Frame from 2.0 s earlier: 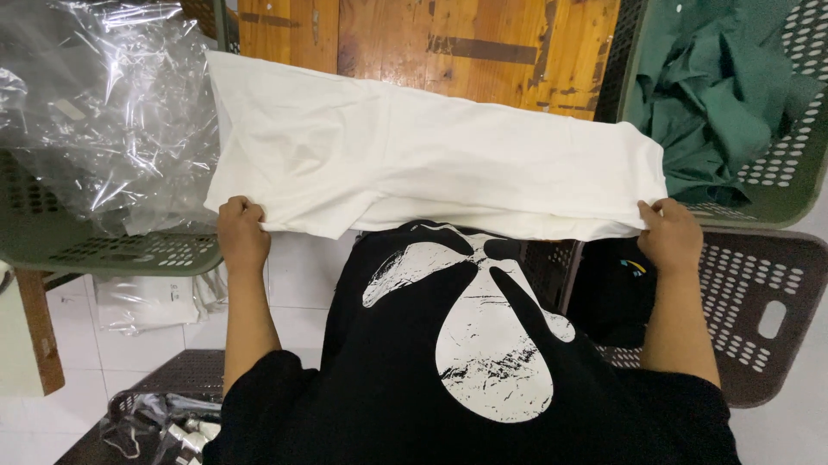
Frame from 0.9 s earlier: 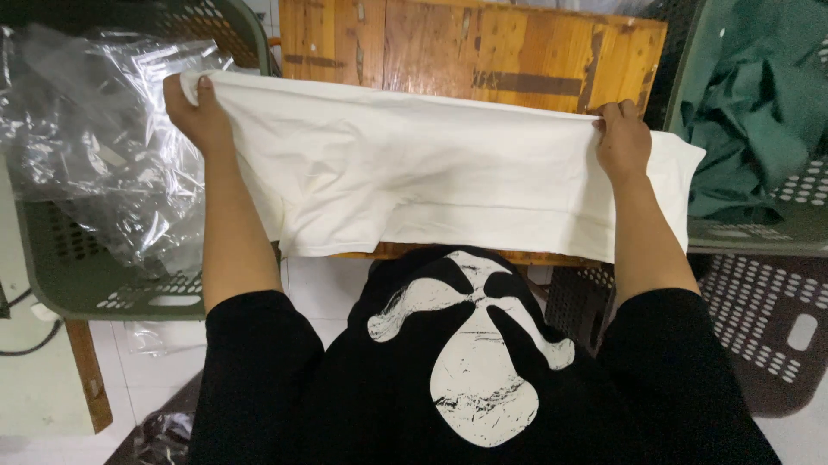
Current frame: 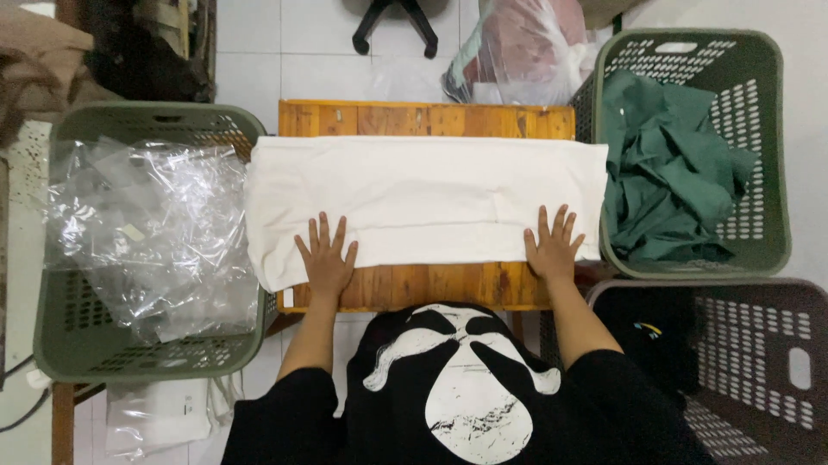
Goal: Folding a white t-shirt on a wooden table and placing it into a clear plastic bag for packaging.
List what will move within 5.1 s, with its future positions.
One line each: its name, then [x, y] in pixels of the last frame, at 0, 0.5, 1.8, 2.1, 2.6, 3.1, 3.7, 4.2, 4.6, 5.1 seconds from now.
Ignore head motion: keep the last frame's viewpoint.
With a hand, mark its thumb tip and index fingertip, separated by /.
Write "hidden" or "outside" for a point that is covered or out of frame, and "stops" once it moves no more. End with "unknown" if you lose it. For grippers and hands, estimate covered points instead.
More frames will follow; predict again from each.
white t-shirt: [427, 201] [427, 217] [427, 214] [440, 215] [434, 214] stops
left hand: [355, 242]/[344, 218] [356, 260]/[333, 236] [352, 258]/[331, 232] [357, 260]/[339, 234] [383, 261]/[368, 231] [386, 255]/[365, 227] [358, 243]/[340, 222] [322, 228]/[306, 221] [303, 219]/[302, 225] [307, 228]/[289, 211]
right hand: [527, 230]/[543, 210] [538, 246]/[546, 223] [573, 229]/[592, 230] [614, 213]/[625, 213] [633, 228]/[655, 228] [509, 239]/[509, 214] [477, 233]/[485, 204] [488, 242]/[497, 215] [417, 296]/[400, 268] [416, 288]/[412, 288]

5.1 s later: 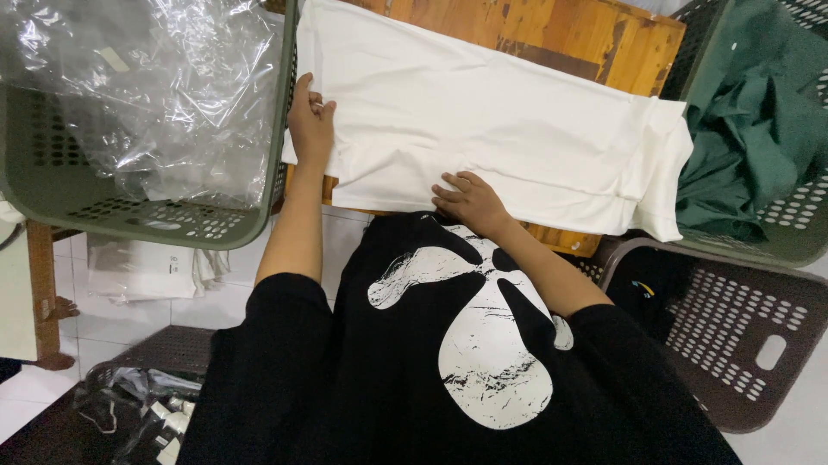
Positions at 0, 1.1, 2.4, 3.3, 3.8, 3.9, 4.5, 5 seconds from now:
white t-shirt: [479, 127] [482, 132] [489, 136] [491, 134] [493, 136] [495, 138] [492, 142] [487, 141]
left hand: [330, 105]/[312, 76] [356, 102]/[355, 104] [404, 148]/[397, 117] [354, 116]/[337, 118] [355, 128]/[346, 132] [355, 128]/[349, 134] [336, 139]/[327, 120] [395, 76]/[369, 35]
right hand: [441, 202]/[436, 202] [479, 117]/[467, 118] [470, 180]/[472, 143] [504, 178]/[505, 169] [513, 173]/[510, 168] [509, 176]/[506, 170] [499, 191]/[497, 184] [498, 143]/[515, 110]

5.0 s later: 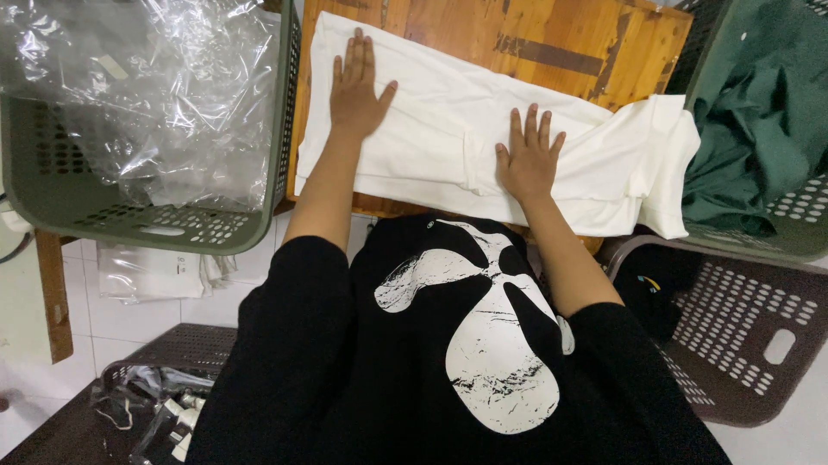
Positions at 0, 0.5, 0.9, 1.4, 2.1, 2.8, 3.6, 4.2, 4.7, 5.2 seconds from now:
white t-shirt: [489, 142] [487, 135] [485, 134] [496, 138] [499, 145] [500, 148] [447, 120] [449, 119] [456, 122] [458, 119]
left hand: [395, 79]/[367, 38] [364, 38]/[331, 8] [335, 127]/[308, 113] [395, 144]/[386, 115] [329, 111]/[303, 106] [349, 95]/[323, 88] [378, 152]/[363, 112] [327, 149]/[337, 117] [382, 163]/[379, 126] [389, 159]/[384, 122]
right hand: [500, 144]/[517, 110] [491, 140]/[510, 105] [558, 181]/[590, 158] [575, 190]/[575, 181] [581, 195]/[595, 181] [581, 197]/[595, 183] [572, 186]/[576, 160] [604, 199]/[601, 184] [606, 174]/[638, 153] [635, 100]/[650, 110]

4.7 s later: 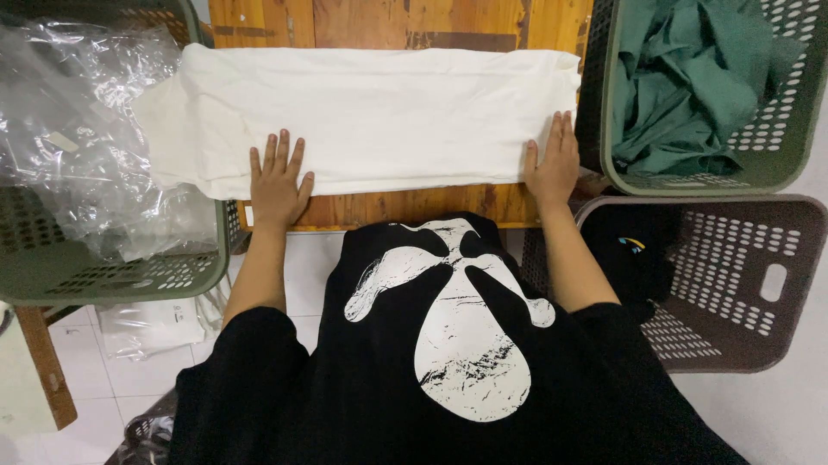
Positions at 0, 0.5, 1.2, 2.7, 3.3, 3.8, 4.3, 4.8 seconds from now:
white t-shirt: [373, 120] [379, 117] [379, 119] [455, 142] [436, 143] [414, 133] [410, 136] [406, 137]
left hand: [312, 174]/[302, 139] [317, 169]/[305, 134] [362, 172]/[357, 139] [437, 183]/[437, 150] [414, 157]/[409, 133] [455, 145]/[445, 136] [419, 133]/[420, 129] [415, 144]/[399, 132]
right hand: [533, 140]/[558, 113] [553, 62]/[572, 69] [495, 126]/[509, 92] [721, 161]/[738, 147] [575, 140]/[583, 110] [489, 177]/[491, 160] [547, 194]/[553, 171] [541, 204]/[527, 188]

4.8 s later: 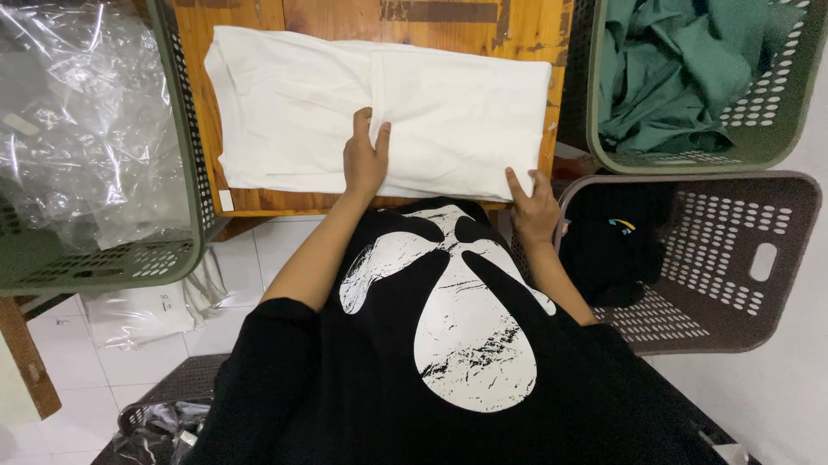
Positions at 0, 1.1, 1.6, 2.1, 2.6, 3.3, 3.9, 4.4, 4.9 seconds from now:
white t-shirt: [380, 119] [379, 120] [375, 116] [378, 114] [378, 117] [378, 117] [465, 130] [411, 119] [411, 122]
left hand: [387, 125]/[372, 113] [411, 132]/[414, 97] [396, 89]/[387, 55] [384, 140]/[353, 120] [390, 126]/[373, 117] [401, 153]/[395, 119] [458, 135]/[468, 112] [368, 115]/[365, 82] [339, 117]/[313, 100]
right hand: [522, 188]/[508, 171] [489, 133]/[514, 99] [495, 110]/[517, 79] [518, 146]/[553, 124] [515, 149]/[550, 130] [517, 147]/[534, 142] [555, 135]/[552, 98] [417, 163]/[424, 124] [439, 161]/[445, 128]

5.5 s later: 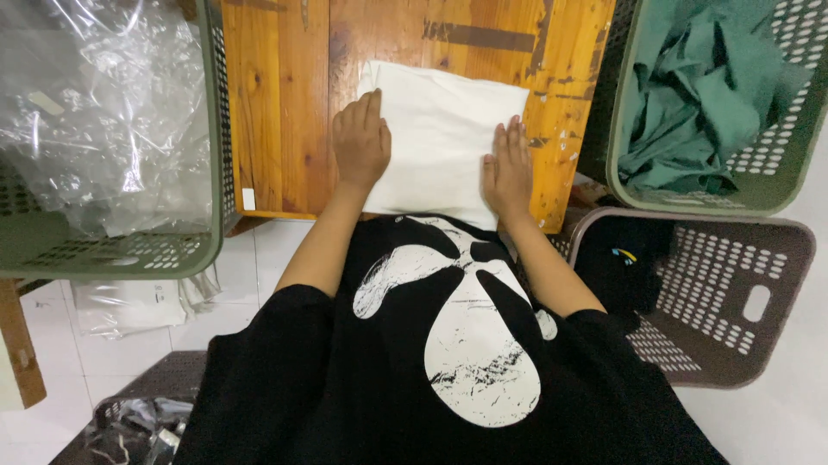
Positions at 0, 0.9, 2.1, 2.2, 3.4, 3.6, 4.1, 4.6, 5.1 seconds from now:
white t-shirt: [440, 143] [443, 140] [444, 140] [439, 139] [434, 136] [436, 136] [421, 142] [412, 176] [446, 155]
left hand: [380, 119]/[379, 90] [409, 131]/[410, 98] [434, 129]/[424, 86] [418, 106]/[400, 70] [372, 196]/[357, 201] [377, 185]/[365, 187] [363, 180]/[360, 148] [322, 131]/[341, 89] [287, 81]/[323, 80]
right hand: [489, 155]/[499, 126] [461, 169]/[483, 134] [480, 132]/[509, 99] [467, 126]/[501, 88] [419, 219]/[412, 184] [394, 216]/[390, 173] [412, 193]/[398, 156] [486, 196]/[457, 164] [548, 124]/[516, 100]

